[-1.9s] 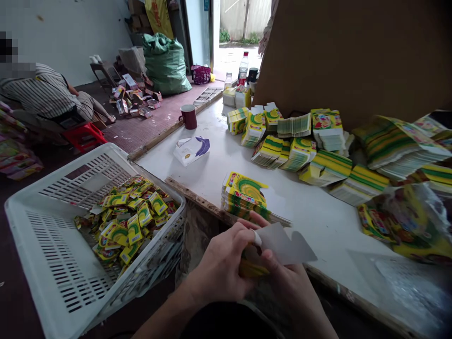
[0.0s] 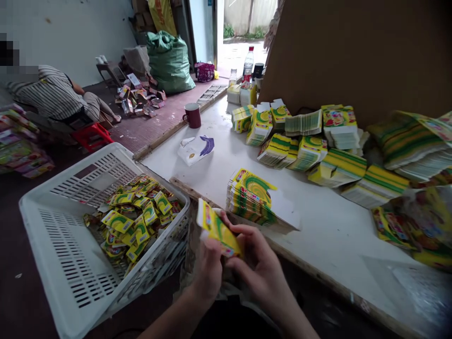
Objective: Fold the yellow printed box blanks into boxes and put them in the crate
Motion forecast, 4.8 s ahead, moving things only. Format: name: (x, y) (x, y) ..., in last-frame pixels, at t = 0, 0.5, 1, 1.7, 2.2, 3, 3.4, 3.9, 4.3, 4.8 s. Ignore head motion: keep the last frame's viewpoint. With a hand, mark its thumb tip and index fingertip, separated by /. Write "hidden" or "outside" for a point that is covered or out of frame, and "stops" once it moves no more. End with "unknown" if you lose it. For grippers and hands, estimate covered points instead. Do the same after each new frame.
yellow printed box blank: (219, 230) (245, 255) (282, 245) (253, 244) (171, 201) hidden hidden hidden hidden hidden
yellow printed box blank: (257, 187) (257, 187) (257, 187) (257, 187) (257, 187) (220, 235) (243, 230) (258, 251) (287, 261) (258, 243)
left hand: (208, 235)/(228, 217) (241, 281)/(250, 218) (262, 271)/(268, 232) (249, 258)/(245, 223) (173, 223)/(183, 192) (214, 228)/(229, 217) (244, 238)/(241, 226) (268, 284)/(260, 234) (270, 277)/(280, 244) (246, 256)/(249, 224)
right hand: (226, 262)/(231, 230) (272, 265)/(251, 258) (271, 245)/(252, 221) (265, 264)/(257, 229) (268, 219)/(280, 197) (235, 264)/(239, 232) (251, 254)/(247, 243) (264, 263)/(264, 240) (275, 261)/(258, 227) (275, 254)/(266, 227)

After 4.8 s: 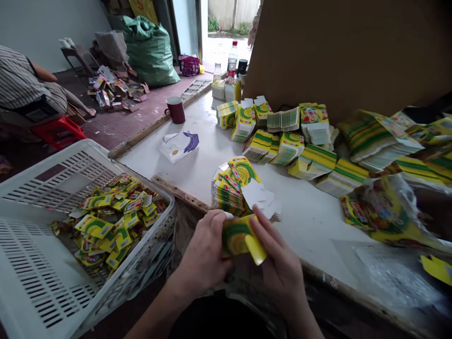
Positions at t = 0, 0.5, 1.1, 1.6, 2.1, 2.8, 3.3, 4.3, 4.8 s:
yellow printed box blank: (245, 176) (245, 176) (245, 176) (242, 176) (180, 226) (195, 235) (197, 230) (237, 273) (269, 261)
left hand: (230, 250)/(233, 219) (231, 254)/(233, 227) (229, 255)/(229, 222) (207, 206)/(214, 201) (159, 225)/(186, 199) (181, 241)/(217, 217) unknown
right hand: (257, 246)/(248, 220) (247, 252)/(243, 236) (236, 259)/(254, 216) (253, 203)/(246, 194) (215, 257)/(209, 234) (208, 261)/(220, 249) (208, 270)/(219, 239) (250, 287)/(234, 276) (256, 253)/(244, 216)

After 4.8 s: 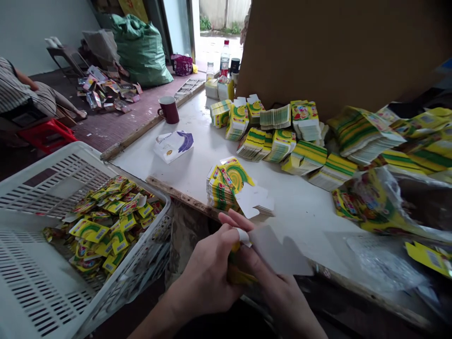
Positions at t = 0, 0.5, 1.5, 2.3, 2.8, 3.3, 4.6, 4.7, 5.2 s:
yellow printed box blank: (261, 254) (237, 246) hidden hidden hidden hidden hidden hidden hidden
yellow printed box blank: (237, 176) (237, 176) (239, 184) (176, 240) (232, 236) (257, 236) (130, 205) (103, 203) hidden
yellow printed box blank: hidden hidden hidden (232, 182) (232, 182) (232, 182) (232, 182) (232, 182) (224, 197)
left hand: (241, 273)/(247, 238) (229, 255)/(229, 224) (174, 201)/(203, 198) (155, 240)/(196, 224) (183, 224)/(218, 214) (245, 268)/(241, 218) (140, 238)/(165, 195) (111, 225)/(163, 189) (197, 216)/(207, 202)
right hand: (249, 248)/(237, 213) (247, 254)/(241, 225) (256, 210)/(245, 193) (202, 265)/(207, 238) (246, 252)/(235, 249) (266, 241)/(277, 204) (245, 223)/(254, 199) (249, 205)/(254, 187) (239, 216)/(242, 193)

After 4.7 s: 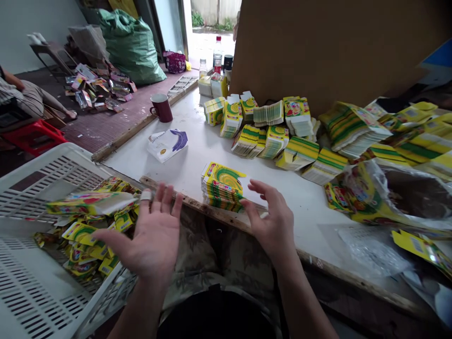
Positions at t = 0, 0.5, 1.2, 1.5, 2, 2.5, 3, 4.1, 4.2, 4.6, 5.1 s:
yellow printed box blank: (226, 179) (219, 193) (213, 221) (224, 240) (251, 232) (229, 236) (212, 221) hidden hidden hidden hidden
yellow printed box blank: hidden (228, 178) (228, 178) (228, 178) (228, 178) (228, 178) (228, 178) (211, 222) (215, 220) (228, 237) (249, 245)
left hand: (102, 225)/(157, 188) (192, 214)/(202, 199) (209, 223)/(211, 218) (218, 278)/(224, 212) (228, 259)/(240, 223) (225, 248)/(226, 218) (206, 236)/(194, 200) (203, 233)/(210, 217) (211, 228)/(214, 220) (234, 276)/(229, 216) (232, 265)/(242, 229)
right hand: (244, 201)/(248, 183) (234, 212)/(236, 189) (240, 240)/(229, 231) (239, 264)/(221, 254) (240, 234)/(229, 206) (238, 245)/(230, 218) (231, 231)/(246, 194) (217, 247)/(217, 226) (231, 242)/(225, 231) (236, 255)/(227, 236) (242, 248)/(233, 210)

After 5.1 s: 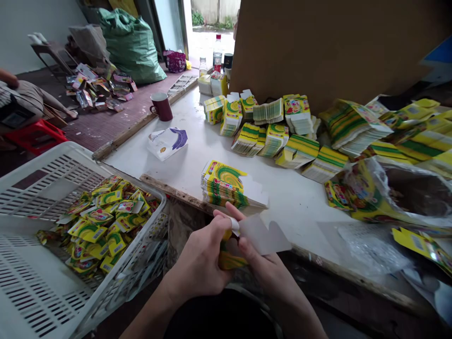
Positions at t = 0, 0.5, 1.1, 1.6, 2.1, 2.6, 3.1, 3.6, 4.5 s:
yellow printed box blank: (247, 240) (222, 229) (77, 220) hidden hidden hidden hidden hidden hidden
yellow printed box blank: (227, 176) (227, 176) (227, 176) (227, 178) (200, 222) (223, 235) (242, 239) (232, 235) (96, 202)
left hand: (230, 261)/(240, 225) (220, 244)/(221, 214) (95, 246)/(147, 191) (193, 212)/(204, 198) unknown
right hand: (240, 243)/(231, 207) (232, 245)/(223, 220) (239, 202)/(246, 182) (237, 197)/(248, 178) (209, 250)/(212, 224) (247, 244)/(229, 244) (240, 225)/(230, 207) (242, 239)/(231, 212) (240, 188)/(242, 173)

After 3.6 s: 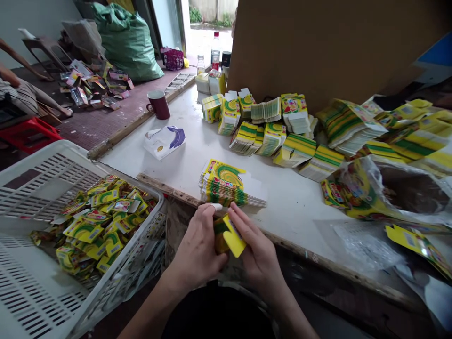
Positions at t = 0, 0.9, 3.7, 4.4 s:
yellow printed box blank: (230, 234) (91, 201) hidden hidden
yellow printed box blank: (226, 174) (226, 174) (232, 234) (233, 235)
left hand: (224, 245)/(222, 211) (126, 210)/(167, 185) (242, 268)/(237, 219) (233, 253)/(233, 220)
right hand: (240, 238)/(229, 212) (238, 187)/(240, 172) (240, 247)/(239, 225) (224, 245)/(230, 199)

